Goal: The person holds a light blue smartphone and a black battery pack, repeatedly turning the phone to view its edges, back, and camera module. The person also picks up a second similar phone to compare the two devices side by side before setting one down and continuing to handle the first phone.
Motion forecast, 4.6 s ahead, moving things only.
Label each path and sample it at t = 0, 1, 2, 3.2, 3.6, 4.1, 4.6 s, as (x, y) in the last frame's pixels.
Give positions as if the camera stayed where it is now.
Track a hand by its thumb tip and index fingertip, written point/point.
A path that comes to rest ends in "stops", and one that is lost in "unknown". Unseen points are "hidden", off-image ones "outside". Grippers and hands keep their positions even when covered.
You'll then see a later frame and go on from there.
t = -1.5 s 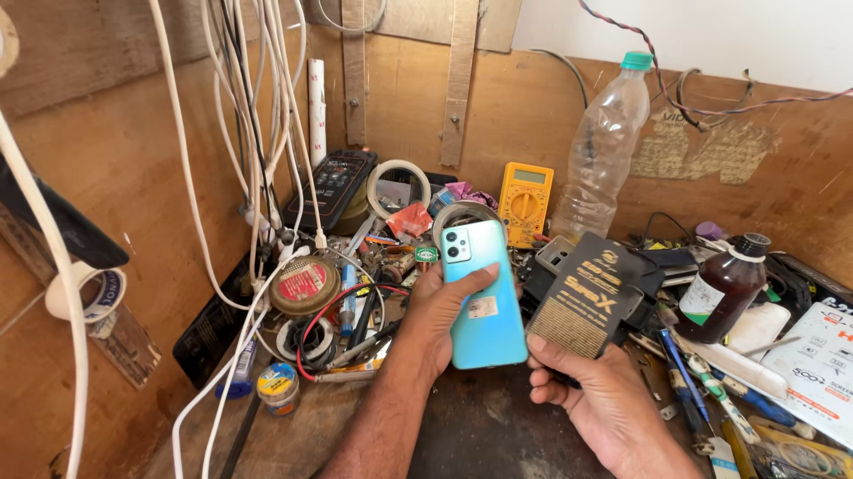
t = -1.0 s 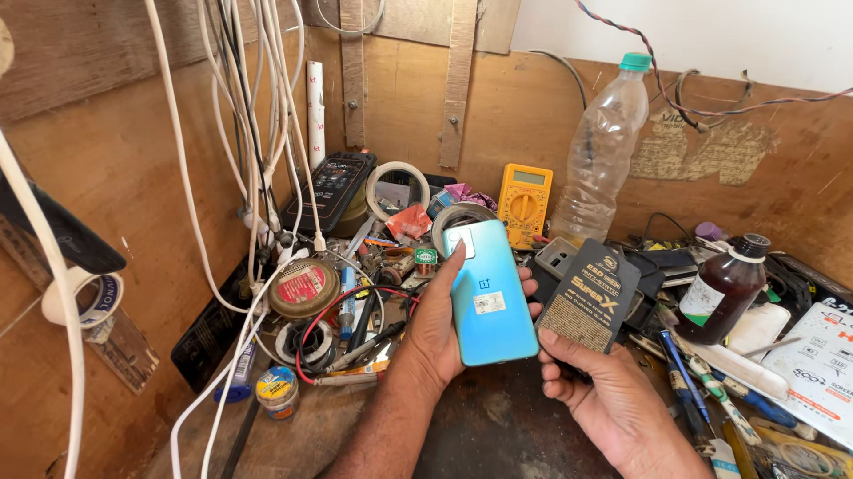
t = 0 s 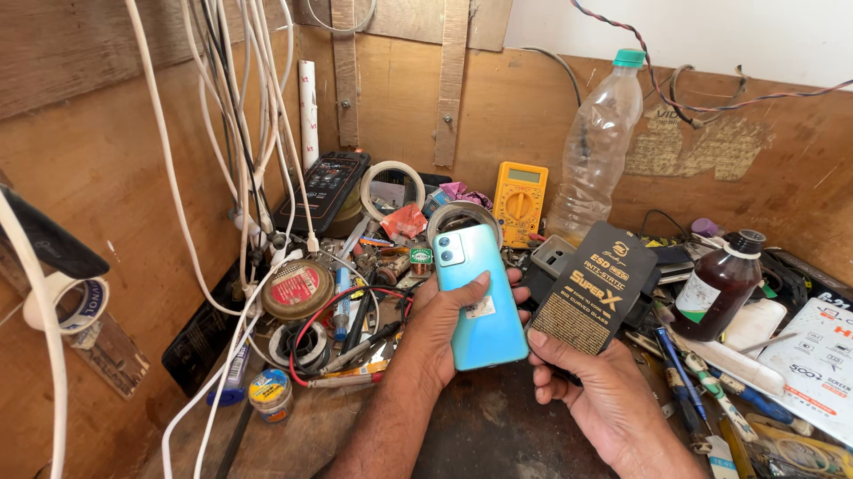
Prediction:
light blue smartphone: (480, 297) (460, 300) (460, 298) (463, 302) (463, 300) (460, 300) (452, 299)
black Super X card pack with gold print: (593, 295) (593, 305) (588, 317) (563, 332) stops
brown bottle with black cap: (716, 286) (716, 286) (716, 286) (727, 287) (663, 284) (597, 312) (578, 307)
left hand: (488, 275)/(494, 259) (468, 278)/(471, 265) (468, 278)/(467, 261) (469, 277)/(468, 263) (469, 274)/(470, 261) (463, 273)/(463, 260) (455, 273)/(456, 259)
right hand: (542, 334)/(537, 336) (526, 339)/(523, 340) (555, 325)/(541, 338) (687, 296)/(743, 283) (644, 325)/(662, 257) (658, 323)/(585, 272) (630, 317)/(566, 267)

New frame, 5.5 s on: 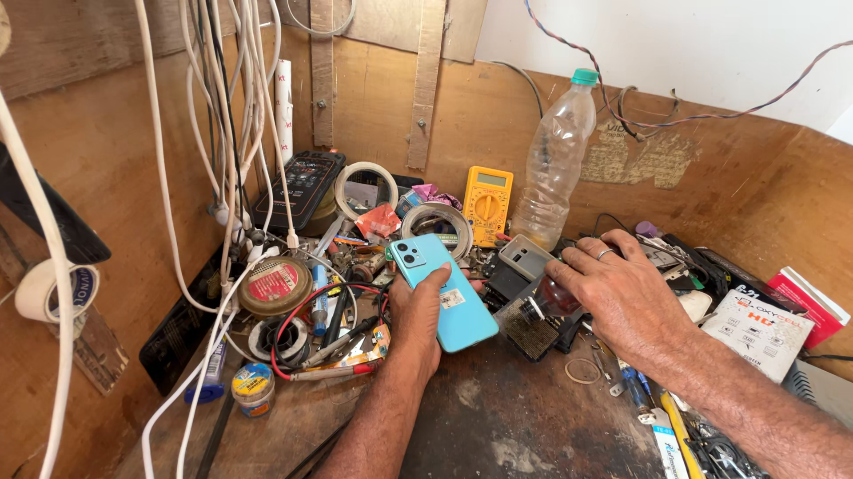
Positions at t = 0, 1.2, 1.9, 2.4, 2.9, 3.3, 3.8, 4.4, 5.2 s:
light blue smartphone: (443, 293) (439, 289) (437, 287) (435, 285) (436, 283) (436, 279) (438, 276) (436, 274) (452, 275)
black Super X card pack with gold print: (530, 327) (530, 327) (530, 327) (538, 306) (546, 289) (550, 280) (554, 276) (553, 275) (559, 289)
brown bottle with black cap: (556, 295) (666, 288) stops
left hand: (447, 268)/(446, 257) (444, 265)/(445, 256) (441, 263)/(442, 254) (439, 262)/(442, 254) (431, 255)/(440, 249) (413, 245)/(444, 244) (393, 239)/(454, 241) (382, 235)/(452, 234) (444, 240)/(477, 248)
right hand: (598, 298)/(549, 261) (644, 293)/(676, 280) (644, 311)/(689, 303) (552, 326)/(539, 344) (559, 312)/(545, 330) (561, 308)/(544, 320) (565, 303)/(549, 313) (566, 299)/(546, 312) (516, 308)/(514, 305)

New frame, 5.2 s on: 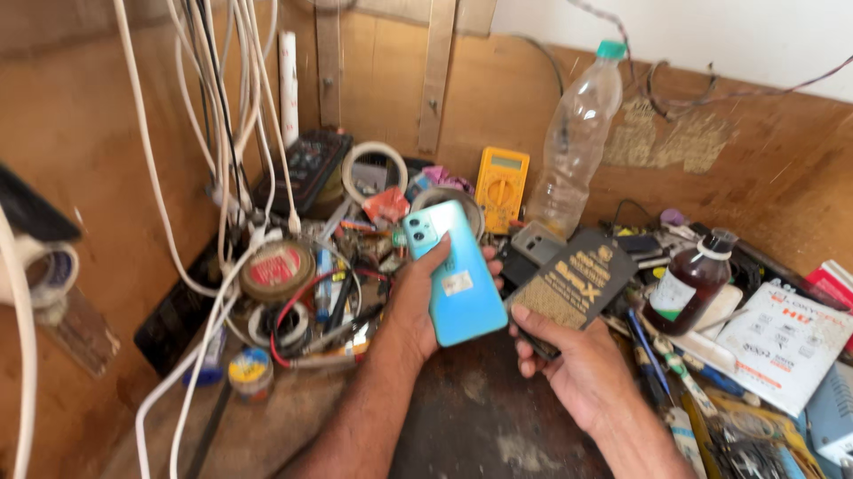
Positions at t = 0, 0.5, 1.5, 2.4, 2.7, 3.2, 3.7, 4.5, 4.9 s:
light blue smartphone: (456, 273) (454, 277) (447, 277) (446, 274) (444, 275) (439, 274) (437, 275) (415, 270) (412, 270)
black Super X card pack with gold print: (570, 289) (570, 295) (586, 295) (582, 297) (582, 298) (579, 294) (573, 290) (556, 270) (556, 273)
left hand: (447, 235)/(483, 244) (463, 249)/(473, 244) (437, 240)/(454, 241) (431, 241)/(449, 239) (428, 239)/(446, 238) (419, 242)/(448, 241) (404, 237)/(443, 237) (394, 232)/(417, 226) (389, 233)/(415, 228)
right hand: (522, 309)/(522, 305) (518, 322)/(517, 319) (516, 316)/(514, 321) (508, 317)/(508, 321) (506, 317)/(503, 322) (510, 310)/(506, 312) (521, 305)/(516, 307) (493, 297)/(491, 298) (489, 301)/(489, 301)

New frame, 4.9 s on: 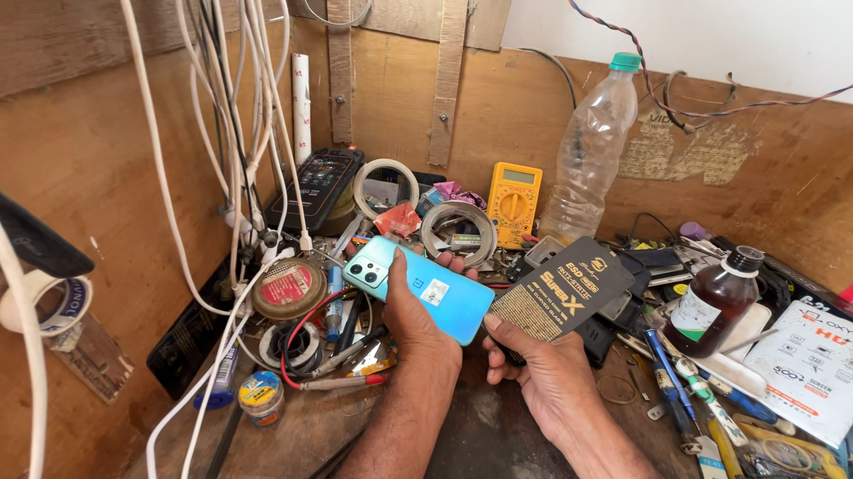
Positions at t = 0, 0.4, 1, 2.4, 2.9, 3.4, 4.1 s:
black Super X card pack with gold print: (560, 294) (553, 298) (546, 307) (551, 316) (542, 320) (552, 319) (556, 323)
left hand: (396, 254)/(421, 248) (385, 257)/(418, 248) (376, 258)/(413, 246) (379, 245)/(416, 241) (379, 244)/(407, 238) (396, 249)/(402, 237) (390, 254)/(398, 242)
right hand: (494, 321)/(493, 321) (488, 325)/(489, 322) (478, 334)/(478, 335) (501, 325)/(492, 338) (483, 338)/(478, 337) stops

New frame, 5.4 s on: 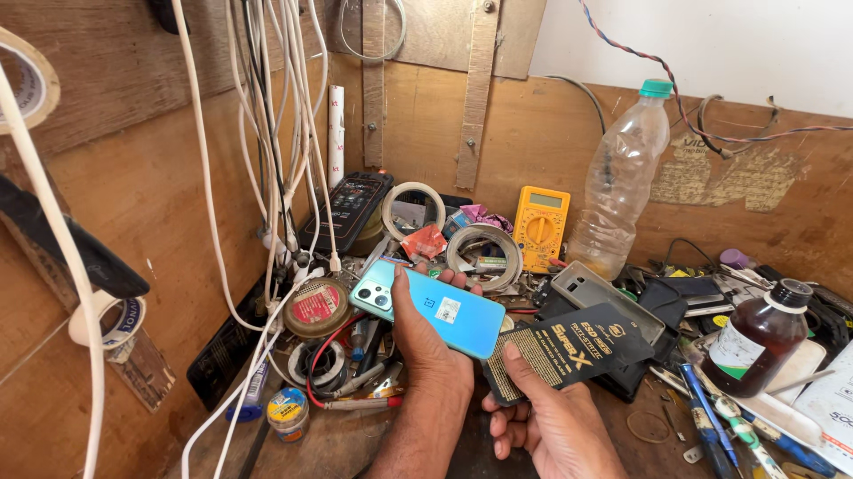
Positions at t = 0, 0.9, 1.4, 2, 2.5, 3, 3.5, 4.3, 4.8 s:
light blue smartphone: (428, 307) (431, 305) (424, 303) (428, 300) (447, 297) (455, 282) (451, 283) (465, 282) (468, 283)
black Super X card pack with gold print: (566, 351) (564, 357) (552, 343) (527, 356) (542, 362) (541, 352) (528, 348) (546, 357) (548, 355)
left hand: (396, 271)/(425, 264) (395, 267)/(429, 263) (385, 262)/(418, 264) (389, 261)/(419, 263) (448, 269)/(461, 273) (465, 271)/(452, 252) (471, 276)/(440, 245) (494, 294)/(461, 253) (500, 303)/(467, 255)
right hand: (512, 345)/(498, 376) (520, 355)/(514, 367) (523, 339)/(512, 375) (493, 401)/(529, 325) (536, 371)/(532, 341) (541, 351)/(539, 326) (536, 363)/(529, 333) (534, 349)/(536, 336) (535, 348)/(538, 336)

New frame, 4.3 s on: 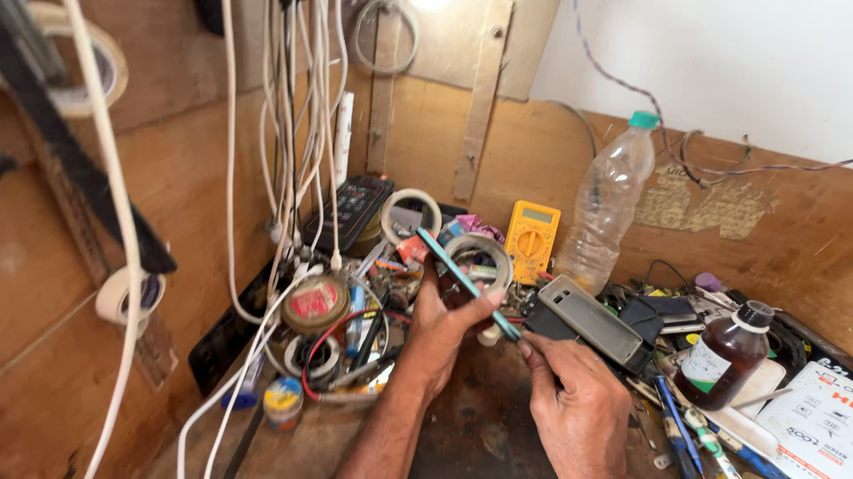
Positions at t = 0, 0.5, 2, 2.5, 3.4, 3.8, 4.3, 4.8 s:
black Super X card pack with gold print: (540, 357) (541, 356) (541, 354) (542, 354) (544, 351) (543, 357) (585, 334) (544, 312)
left hand: (495, 296)/(463, 257) (500, 304)/(469, 259) (507, 318)/(470, 258) (510, 321)/(478, 270) (506, 323)/(477, 266) (499, 322)/(478, 272) (485, 314)/(471, 269) (487, 315)/(474, 268)
right hand: (529, 349)/(532, 336) (529, 349)/(533, 338) (529, 345)/(533, 333) (531, 347)/(535, 332) (534, 342)/(542, 328) (528, 348)/(536, 332) (575, 324)/(584, 316) (540, 323)/(568, 284)

